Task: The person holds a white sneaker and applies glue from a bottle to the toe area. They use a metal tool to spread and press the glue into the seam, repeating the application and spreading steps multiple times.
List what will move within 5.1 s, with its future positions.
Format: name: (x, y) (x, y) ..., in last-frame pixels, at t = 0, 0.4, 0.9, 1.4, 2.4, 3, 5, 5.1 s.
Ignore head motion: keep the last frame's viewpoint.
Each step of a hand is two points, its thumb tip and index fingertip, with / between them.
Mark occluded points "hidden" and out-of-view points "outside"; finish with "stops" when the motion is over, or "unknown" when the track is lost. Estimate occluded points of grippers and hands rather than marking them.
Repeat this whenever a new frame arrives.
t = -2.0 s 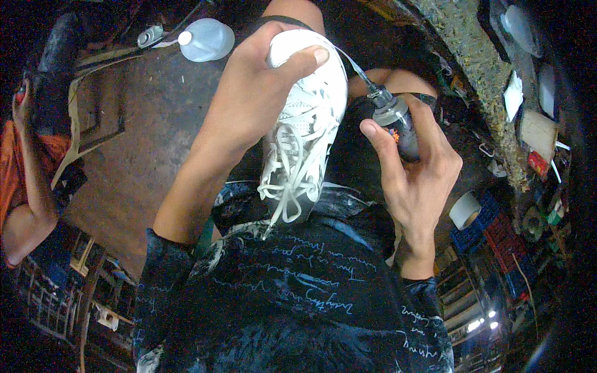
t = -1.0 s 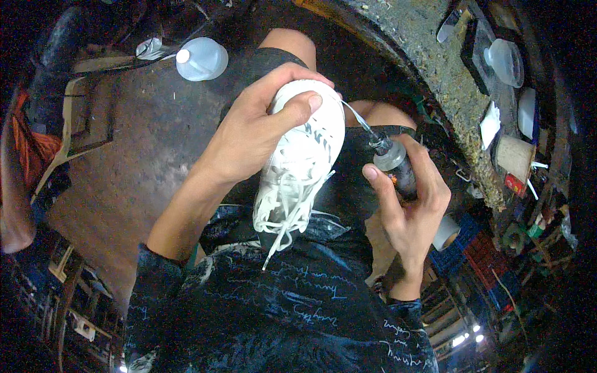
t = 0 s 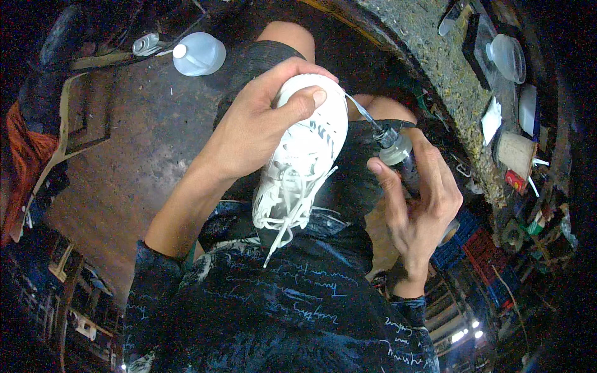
white sneaker: (302, 150) (303, 150) (303, 150) (304, 150) (317, 164) stops
glue bottle with thin nozzle: (399, 157) (399, 157) (399, 159) (399, 159) (430, 169) (437, 158) (445, 152) (445, 153)
left hand: (319, 94)/(332, 83) (320, 96)/(334, 86) (322, 96)/(333, 86) (324, 94)/(333, 86) (349, 117)/(367, 98) (354, 119)/(370, 100) (360, 116)/(372, 104) (359, 116)/(372, 104)
right hand: (376, 160)/(409, 134) (375, 160)/(407, 136) (374, 161)/(407, 137) (374, 162)/(406, 138) (401, 168)/(432, 139) (415, 166)/(444, 131) (429, 162)/(454, 122) (429, 162)/(454, 123)

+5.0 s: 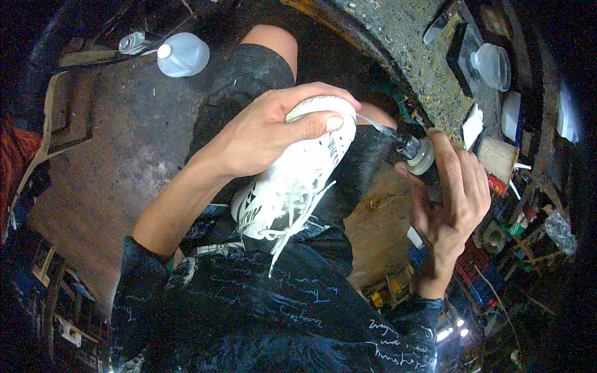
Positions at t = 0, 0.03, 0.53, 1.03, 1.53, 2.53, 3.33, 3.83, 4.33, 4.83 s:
white sneaker: (295, 171) (295, 171) (295, 170) (293, 167) (295, 163) (289, 171) (303, 170) (306, 184) (313, 201) (308, 202)
glue bottle with thin nozzle: (424, 159) (424, 159) (423, 159) (424, 159) (417, 123) outside stops
white wiping tissue: (473, 126) (473, 126) (473, 126) (473, 126) (473, 126) (473, 126) (468, 117) (433, 174) (388, 151) (389, 161)
left hand: (340, 122)/(353, 110) (338, 122)/(352, 110) (342, 121)/(351, 112) (335, 119)/(349, 105) (309, 72)/(347, 93) (282, 53)/(336, 85) (270, 50)/(350, 91) (292, 52)/(364, 101) (339, 108)/(378, 99) (347, 124)/(378, 92)
right hand: (408, 167)/(435, 129) (408, 168)/(434, 129) (407, 168)/(432, 129) (404, 167)/(433, 133) (411, 117)/(416, 94) outside/(471, 9) (464, 125)/(464, 133) (444, 161)/(444, 141) (372, 136)/(371, 121) (364, 144)/(376, 138)

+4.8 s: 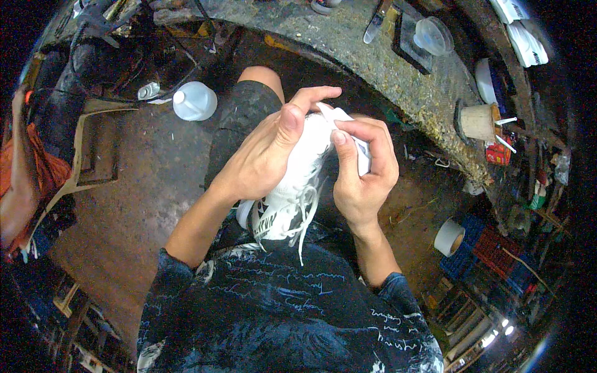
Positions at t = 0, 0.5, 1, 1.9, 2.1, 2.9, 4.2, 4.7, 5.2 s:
white sneaker: (291, 179) (288, 178) (284, 170) (297, 164) (298, 169) (295, 169) (287, 172) (277, 183) (295, 189)
white wiping tissue: (347, 136) (322, 135) (385, 136) (442, 111) stops
left hand: (288, 106)/(332, 92) (261, 96)/(317, 73) (223, 84)/(295, 62) (316, 104)/(325, 67) (351, 117)/(337, 75) (232, 81)/(237, 85) (206, 118)/(218, 122) (262, 125)/(275, 112) (306, 161)/(307, 129)
right hand: (335, 135)/(342, 127) (313, 144)/(317, 133) (379, 140)/(382, 132) (269, 189)/(303, 87) (264, 188)/(302, 90) (284, 191)/(307, 117) (362, 130)/(297, 107) (318, 141)/(294, 119) (331, 152)/(332, 140)

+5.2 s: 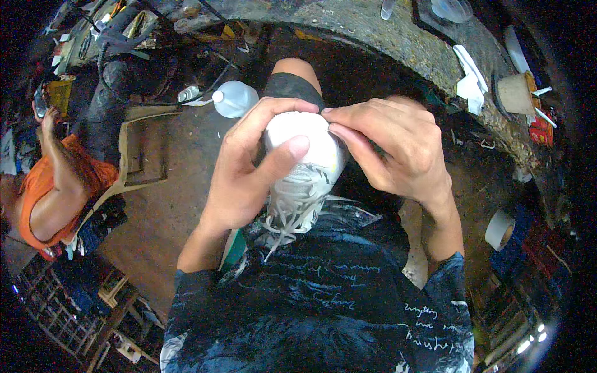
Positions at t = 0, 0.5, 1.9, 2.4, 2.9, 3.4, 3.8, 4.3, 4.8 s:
white sneaker: (300, 171) (302, 167) (292, 145) stops
metal knife with wooden handle: (387, 7) (387, 7) (455, 40) (487, 4) (514, 30) (342, 87) (348, 93) (329, 129) (335, 123)
left hand: (307, 142)/(308, 110) (318, 130)/(310, 111) (305, 100)/(307, 93) (298, 107)/(301, 98) (303, 109)/(306, 99) (308, 110)/(308, 101) (311, 110)/(310, 102) (311, 110)/(312, 100) (316, 108)/(313, 100)
right hand: (338, 131)/(333, 118) (387, 52)/(385, 48) (472, 44)/(463, 32) outside/(476, 3) (513, 25)/(510, 27) (347, 85)/(359, 85) (346, 94)/(365, 92) (315, 119)/(324, 106) (321, 114)/(321, 101)

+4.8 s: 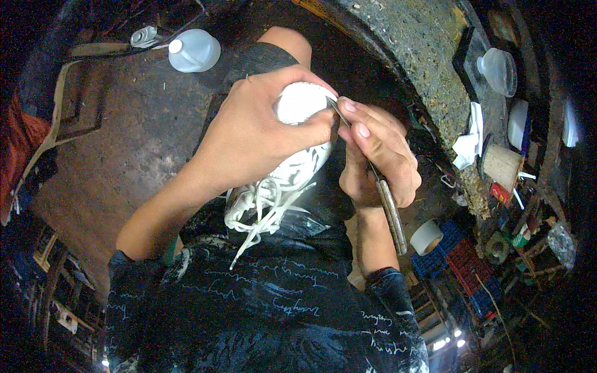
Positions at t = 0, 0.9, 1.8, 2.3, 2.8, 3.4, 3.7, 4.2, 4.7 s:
glue bottle with thin nozzle: outside outside outside outside outside outside outside outside (462, 6)
metal knife with wooden handle: (375, 173) (405, 148) (400, 175) (417, 156) (414, 163) (428, 156) (493, 62) (442, 35) (442, 35)
left hand: (331, 118)/(323, 101) (334, 119)/(322, 99) (336, 124)/(337, 109) (338, 116)/(342, 107) (337, 112)/(340, 109) (341, 119)/(343, 99) (335, 116)/(340, 97) (327, 105)/(334, 98) (318, 102)/(328, 94)
right hand: (336, 131)/(351, 123) (355, 107)/(370, 98) (346, 126)/(367, 119) (350, 121)/(367, 113) (361, 130)/(377, 119) (401, 107)/(414, 101) (452, 51)/(451, 66) outside/(476, 2) outside

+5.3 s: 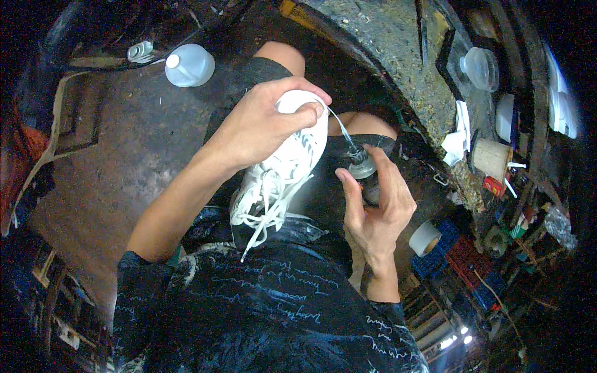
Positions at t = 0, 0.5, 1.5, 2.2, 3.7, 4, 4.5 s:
glue bottle with thin nozzle: (366, 174) (368, 177) (355, 179) (355, 178) (368, 171) stops
left hand: (318, 111)/(324, 104) (318, 113)/(325, 105) (314, 114)/(323, 108) (314, 116)/(328, 107) (311, 119)/(327, 109) stops
right hand: (346, 173)/(370, 147) (349, 176)/(372, 151) (333, 180)/(362, 153) (334, 176)/(361, 151) (350, 171)/(373, 145) (347, 171)/(370, 146) (345, 171)/(368, 145)

